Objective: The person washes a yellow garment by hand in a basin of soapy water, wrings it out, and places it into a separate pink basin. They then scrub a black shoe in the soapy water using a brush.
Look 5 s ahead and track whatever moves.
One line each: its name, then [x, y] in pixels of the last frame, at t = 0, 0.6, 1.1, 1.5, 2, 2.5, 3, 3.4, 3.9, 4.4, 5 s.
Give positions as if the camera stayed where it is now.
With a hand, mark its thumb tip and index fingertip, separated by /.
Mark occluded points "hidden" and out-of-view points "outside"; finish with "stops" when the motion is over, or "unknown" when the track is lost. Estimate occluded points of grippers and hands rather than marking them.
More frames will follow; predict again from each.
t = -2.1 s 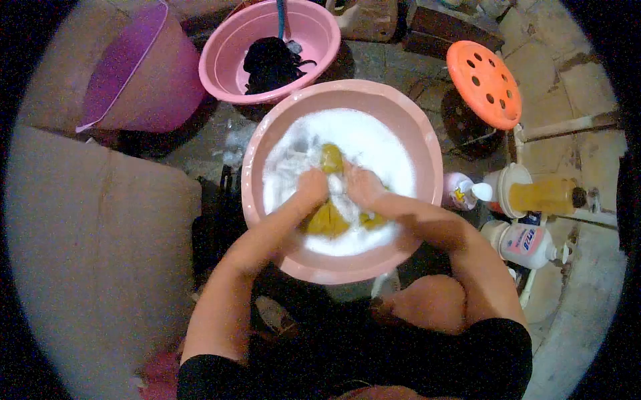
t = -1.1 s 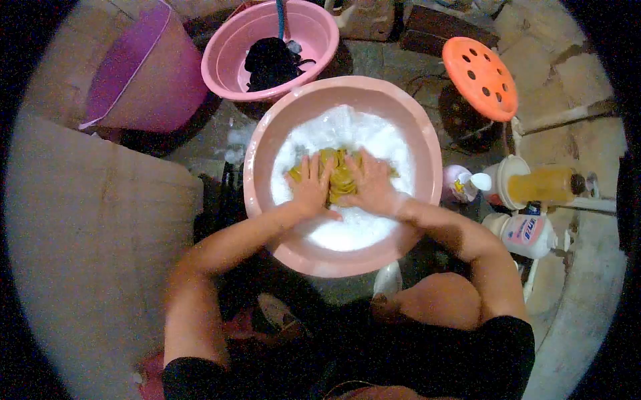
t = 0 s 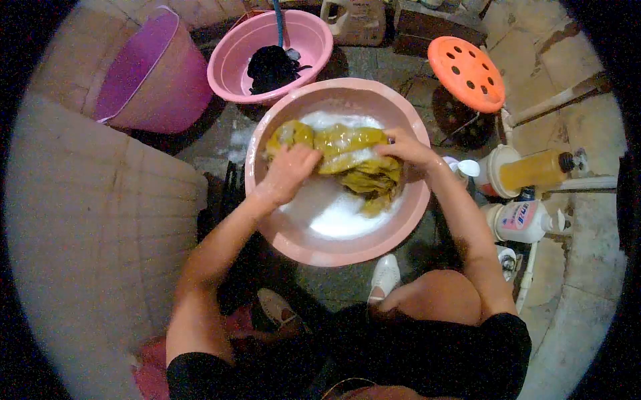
yellow garment: [340, 157] [338, 178] [344, 175] [337, 174] [337, 174] [338, 167] [342, 158] [343, 165] [331, 153] [327, 155] [332, 170]
left hand: [312, 172]/[315, 154] [307, 178]/[316, 155] [311, 145]/[298, 139] [310, 158]/[335, 160] [312, 157]/[326, 153] [299, 151]/[304, 149] [356, 178]/[345, 165] [311, 169]/[286, 168] [263, 134]/[263, 123] [256, 138]/[256, 127] [248, 151]/[260, 146]
right hand: [374, 146]/[370, 148] [334, 184]/[335, 163] [349, 148]/[344, 145] [306, 211]/[306, 199] [318, 163]/[322, 165] [361, 146]/[372, 152] [372, 125]/[384, 111] [356, 155]/[363, 136] [381, 121]/[385, 118] [383, 110]/[386, 108] [387, 134]/[388, 129]

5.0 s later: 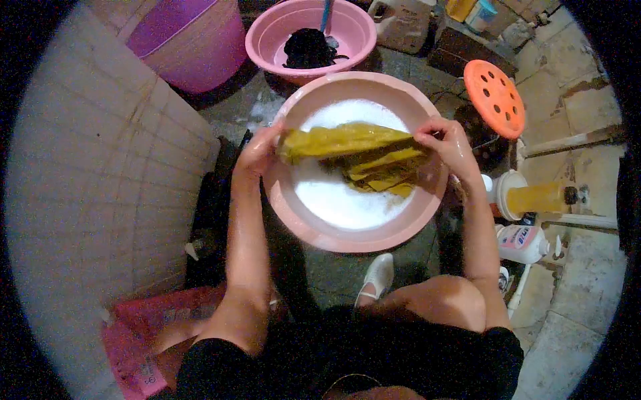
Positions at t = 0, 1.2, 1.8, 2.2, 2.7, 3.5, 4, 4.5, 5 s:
yellow garment: [361, 155] [348, 180] [335, 168] [361, 159] [360, 180] [367, 163] [372, 166] [347, 155] [356, 172]
left hand: [281, 119]/[292, 117] [361, 143]/[346, 143] [282, 115]/[289, 117] [317, 134]/[311, 138] [339, 126]/[354, 130] [344, 113]/[341, 117] [345, 163]/[347, 131] [301, 110]/[317, 109] [340, 128]/[354, 135]
right hand: [419, 133]/[420, 130] [374, 172]/[383, 169] [363, 142]/[368, 130] [402, 115]/[395, 114] [350, 126]/[356, 124] [395, 112]/[398, 113] [388, 162]/[395, 148] [344, 151]/[352, 146] [358, 137]/[359, 145]

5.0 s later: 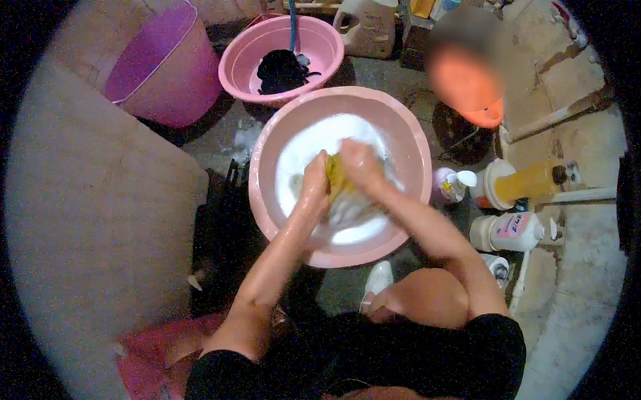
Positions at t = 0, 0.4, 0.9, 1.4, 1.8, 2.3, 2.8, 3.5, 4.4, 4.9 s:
yellow garment: [339, 182] [330, 160] [345, 192] [357, 160] [354, 176] [347, 178] [334, 181] [354, 180] [340, 174] [327, 180]
left hand: [317, 142]/[332, 147] [344, 143]/[325, 117] [329, 172]/[323, 162] [307, 153]/[307, 143] [319, 152]/[331, 147] [316, 134]/[326, 138] [324, 171]/[325, 155] [310, 129]/[337, 142] [334, 163]/[336, 159] [323, 203]/[301, 173]
right hand: [335, 148]/[338, 155] [352, 127]/[365, 128] [350, 161]/[345, 161] [373, 132]/[374, 127] [317, 166]/[319, 157] [349, 125]/[352, 135] [334, 168]/[329, 151] [317, 171]/[315, 164] [330, 148]/[337, 147] [329, 187]/[338, 150]

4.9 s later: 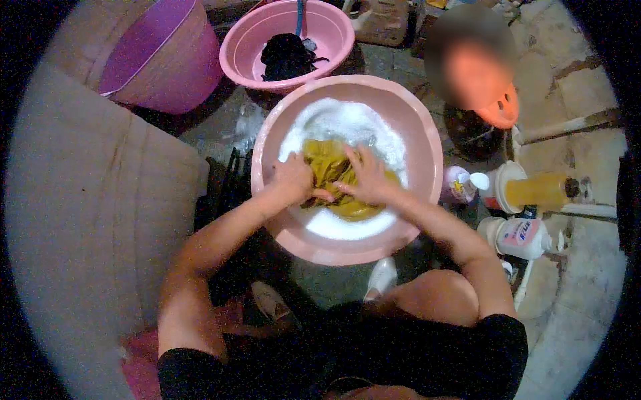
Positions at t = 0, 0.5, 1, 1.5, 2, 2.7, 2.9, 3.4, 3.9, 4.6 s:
yellow garment: [337, 178] [333, 179] [348, 150] [360, 178] [355, 165] [345, 170] [341, 177] [355, 172] [337, 201] [351, 184]
left hand: [332, 203]/[309, 169] [318, 168]/[311, 162] [374, 167]/[369, 124] [343, 179]/[352, 153] [337, 130]/[334, 127] [349, 189]/[335, 141] [352, 157]/[336, 152] [350, 207]/[344, 181] [318, 167]/[318, 147] [351, 196]/[358, 173]
right hand: [338, 185]/[348, 146] [326, 165]/[328, 146] [369, 103]/[356, 111] [358, 179]/[364, 159] [361, 131]/[353, 123] [347, 182]/[345, 156] [348, 159]/[346, 149] [343, 150]/[351, 133] [342, 194]/[339, 181] [351, 151]/[351, 136]

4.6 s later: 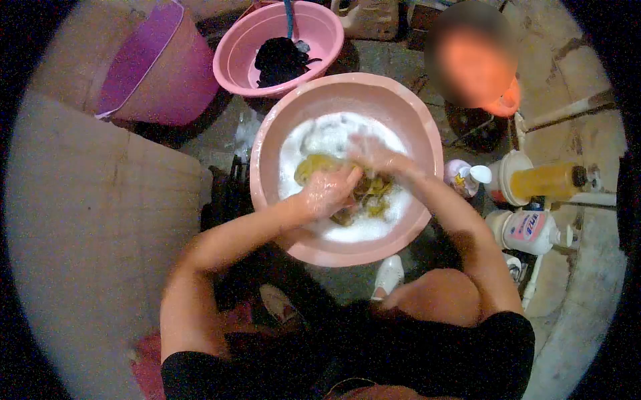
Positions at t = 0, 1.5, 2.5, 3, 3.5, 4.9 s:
yellow garment: [351, 185] [340, 187] [322, 164] [338, 158] [339, 134] [342, 149]
left hand: [350, 197]/[355, 174] [333, 182]/[327, 159] [279, 104]/[277, 120] [338, 72]/[334, 75] [353, 154]/[345, 123] [345, 134]/[340, 113]
right hand: [350, 152]/[349, 136] [342, 204]/[344, 177] [363, 175]/[362, 153] [340, 125]/[343, 78] [340, 169]/[348, 134] [353, 161]/[359, 78]

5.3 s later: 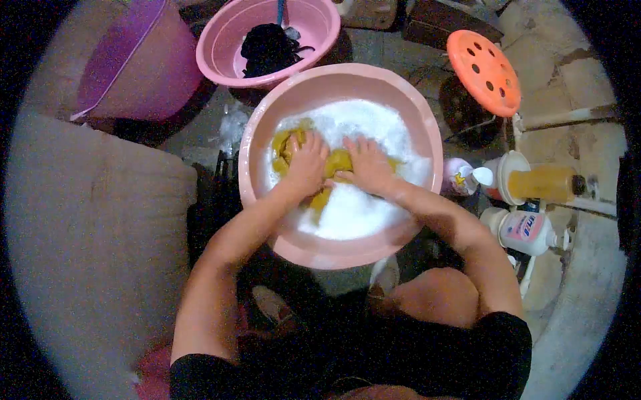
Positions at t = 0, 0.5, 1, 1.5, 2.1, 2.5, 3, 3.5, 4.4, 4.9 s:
yellow garment: [325, 165] [341, 167] [346, 153] [337, 173] [352, 187] [333, 190] [321, 170] [330, 193] [339, 181] [320, 175]
left hand: [330, 174]/[326, 141] [320, 125]/[317, 125] [283, 126]/[321, 129] [298, 141]/[323, 137] [348, 233]/[334, 218] [331, 215]/[319, 171] [312, 151]/[309, 149] [319, 209]/[329, 164] [328, 175]/[313, 138] [315, 172]/[326, 155]
right hand: [341, 169]/[350, 135] [356, 143]/[354, 133] [315, 173]/[317, 153] [328, 179]/[329, 179] [354, 115]/[355, 99] [335, 193]/[328, 158] [327, 142]/[327, 124] [336, 179]/[339, 156] [339, 140]/[347, 133] [338, 186]/[343, 176]

